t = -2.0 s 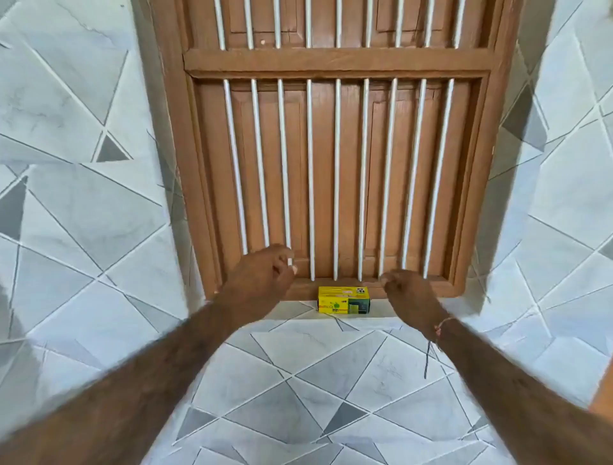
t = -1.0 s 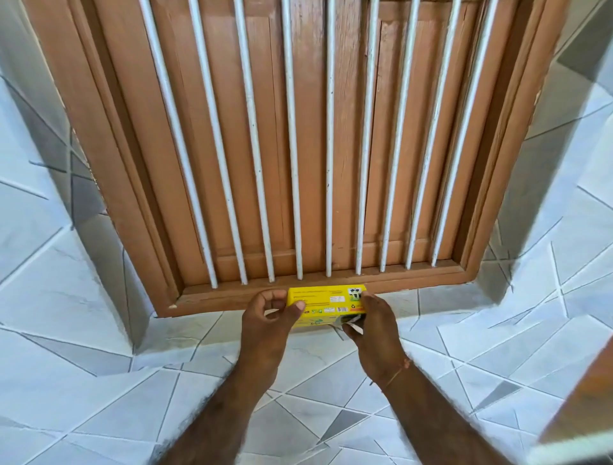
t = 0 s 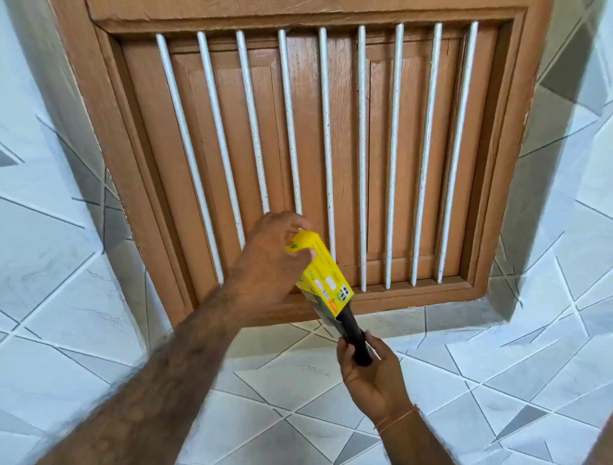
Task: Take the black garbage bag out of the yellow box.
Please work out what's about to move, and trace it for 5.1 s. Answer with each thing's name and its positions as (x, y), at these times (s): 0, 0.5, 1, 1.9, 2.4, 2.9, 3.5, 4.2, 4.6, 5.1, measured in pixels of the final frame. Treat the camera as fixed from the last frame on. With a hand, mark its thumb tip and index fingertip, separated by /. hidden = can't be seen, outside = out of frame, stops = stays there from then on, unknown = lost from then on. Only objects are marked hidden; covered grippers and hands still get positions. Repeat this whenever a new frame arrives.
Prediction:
yellow cardboard box: (320, 275) (286, 326) (283, 319) stops
roll of black garbage bags: (353, 336) (395, 333) (360, 355) (372, 356) (354, 357) (385, 355) (363, 353) (366, 343) (370, 355) (358, 355)
black garbage bag: hidden hidden hidden (276, 343) (301, 397) (281, 375) (323, 381) (297, 382) (321, 387) (324, 404)
left hand: (309, 249)/(314, 224) (264, 320)/(258, 318) (352, 346)/(348, 336) (199, 317)/(200, 325) (322, 322)/(334, 345) (268, 338)/(249, 352) (323, 356)/(321, 355) (276, 352)/(261, 357) (318, 335)/(310, 348) (328, 334)/(309, 352)
right hand: (362, 337)/(346, 328) (412, 338)/(423, 328) (363, 352)/(372, 323) (352, 346)/(342, 337) (331, 357)/(318, 340) (358, 349)/(345, 340) (338, 343)/(325, 332) (344, 335)/(335, 326) (340, 314)/(334, 326) (328, 316)/(329, 327)

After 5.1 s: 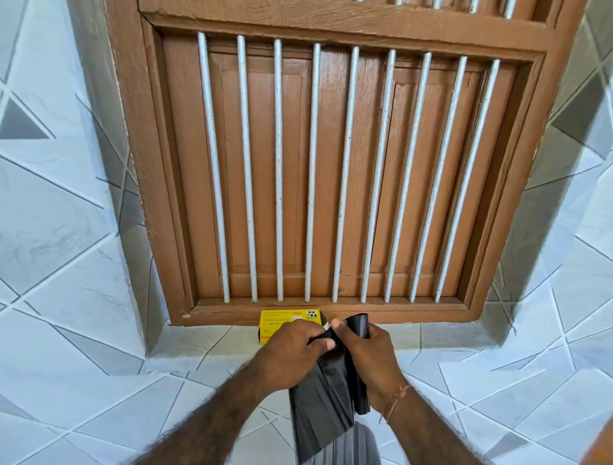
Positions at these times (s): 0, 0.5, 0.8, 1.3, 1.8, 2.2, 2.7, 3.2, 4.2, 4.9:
yellow cardboard box: (289, 321) (289, 321) (289, 321) (321, 326) (343, 324) (337, 326) (333, 322) (327, 328) (329, 328) (335, 327)
roll of black garbage bags: (358, 362) (393, 350) (383, 363) (402, 356) (380, 300) (369, 311) (342, 317) hidden hidden hidden
black garbage bag: (322, 407) (307, 399) (292, 422) (293, 399) (316, 391) (313, 392) (303, 394) (301, 398) (304, 414) (260, 372)
left hand: (331, 339)/(313, 354) (294, 336)/(296, 349) (304, 357)/(300, 323) (309, 337)/(327, 319) (350, 354)/(345, 297) (348, 354)/(341, 297) (346, 353)/(337, 289) (343, 352)/(337, 309) (344, 339)/(340, 287) (236, 279)/(242, 290)
right hand: (333, 321)/(332, 332) (382, 315)/(386, 332) (386, 322)/(375, 335) (399, 341)/(399, 339) (376, 283)/(389, 280) (358, 308)/(384, 285) (351, 318)/(367, 295) (345, 314)/(347, 309) (329, 331)/(333, 335) (356, 313)/(371, 323)

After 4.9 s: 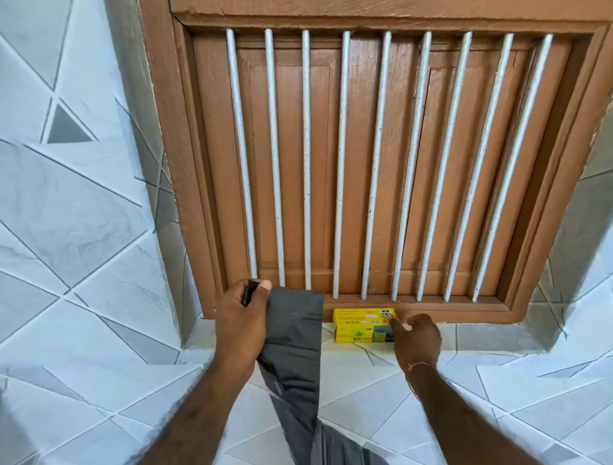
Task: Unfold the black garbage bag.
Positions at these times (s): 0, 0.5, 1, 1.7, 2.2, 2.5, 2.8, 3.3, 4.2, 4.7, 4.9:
black garbage bag: (292, 369) (300, 330) (247, 383) outside hidden hidden hidden hidden hidden hidden hidden
left hand: (267, 276)/(273, 287) (264, 224)/(276, 234) (214, 254)/(190, 231) outside outside unknown
right hand: (387, 312)/(403, 322) (276, 423)/(281, 415) (283, 433)/(292, 453) outside outside outside unknown

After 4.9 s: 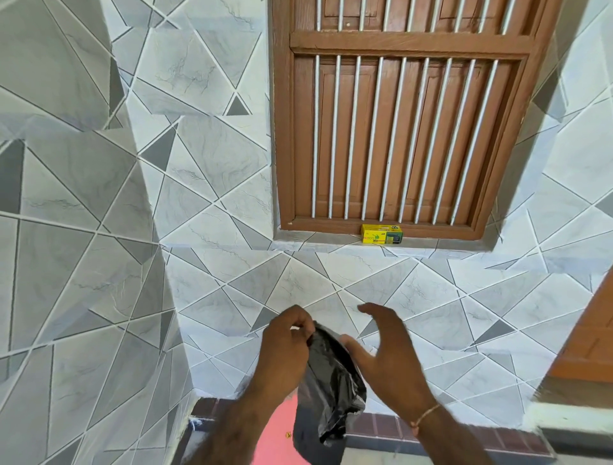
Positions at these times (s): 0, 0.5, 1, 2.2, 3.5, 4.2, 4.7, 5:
black garbage bag: (329, 393) (311, 392) (335, 381) (315, 388) (327, 438) (336, 433) (309, 430) (292, 368)
left hand: (297, 336)/(312, 335) (277, 354)/(277, 340) (277, 401)/(295, 381) (267, 346)/(276, 335) (243, 399)/(244, 383) (255, 434)/(258, 412) (238, 383)/(236, 368) (231, 343)/(229, 322)
right hand: (345, 339)/(356, 310) (354, 378)/(343, 366) (402, 355)/(388, 342) (361, 322)/(349, 298) (410, 386)/(404, 377) (391, 386)/(398, 390) (367, 368)/(366, 364) (377, 336)/(370, 318)

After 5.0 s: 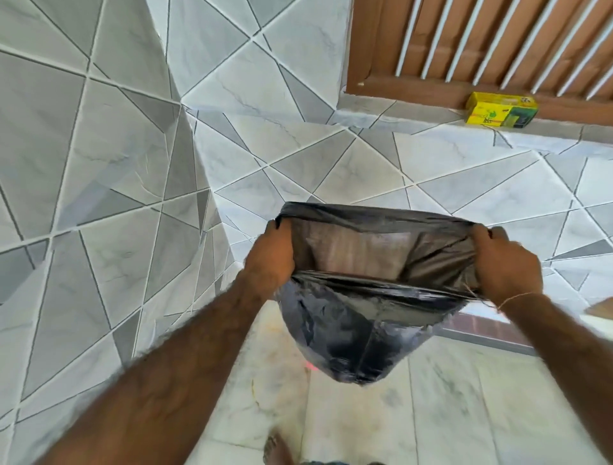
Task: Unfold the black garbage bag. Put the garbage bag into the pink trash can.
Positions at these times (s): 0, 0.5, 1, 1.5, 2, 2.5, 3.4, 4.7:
black garbage bag: (369, 288) (344, 256) (318, 261) (324, 269) (339, 273) (328, 291) (328, 302) (327, 311)
left hand: (291, 250)/(287, 223) (268, 253)/(262, 228) (242, 254)/(236, 243) (275, 267)/(269, 250) (303, 266)/(303, 259) (307, 305)/(308, 289) (322, 320)/(330, 307) (295, 292)/(296, 291)
right hand: (488, 264)/(483, 240) (450, 280)/(450, 267) (390, 277)/(388, 251) (379, 278)/(381, 260) (372, 294)/(374, 290) (346, 305)/(351, 310) (340, 322)/(340, 318) (367, 311)/(368, 313)

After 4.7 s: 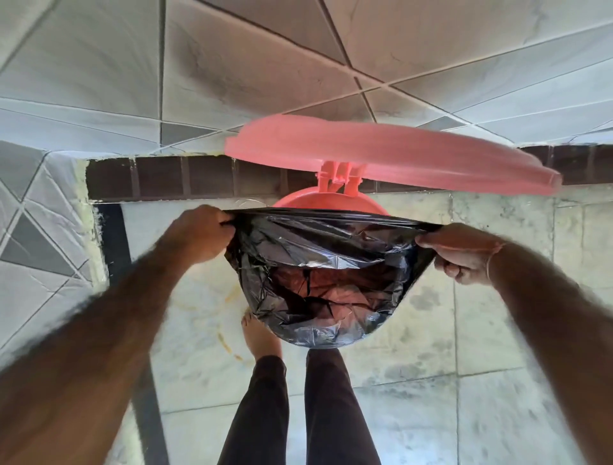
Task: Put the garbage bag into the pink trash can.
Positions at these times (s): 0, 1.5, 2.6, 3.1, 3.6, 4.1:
left hand: (229, 227)/(234, 215) (299, 238)/(296, 228) (252, 311)/(271, 308) (212, 267)/(229, 275) (204, 189)/(221, 204) (213, 210)/(241, 235)
right hand: (421, 242)/(425, 250) (352, 209)/(339, 208) (408, 299)/(376, 308) (428, 256)/(409, 268) (515, 208)/(477, 215) (452, 245)/(435, 260)

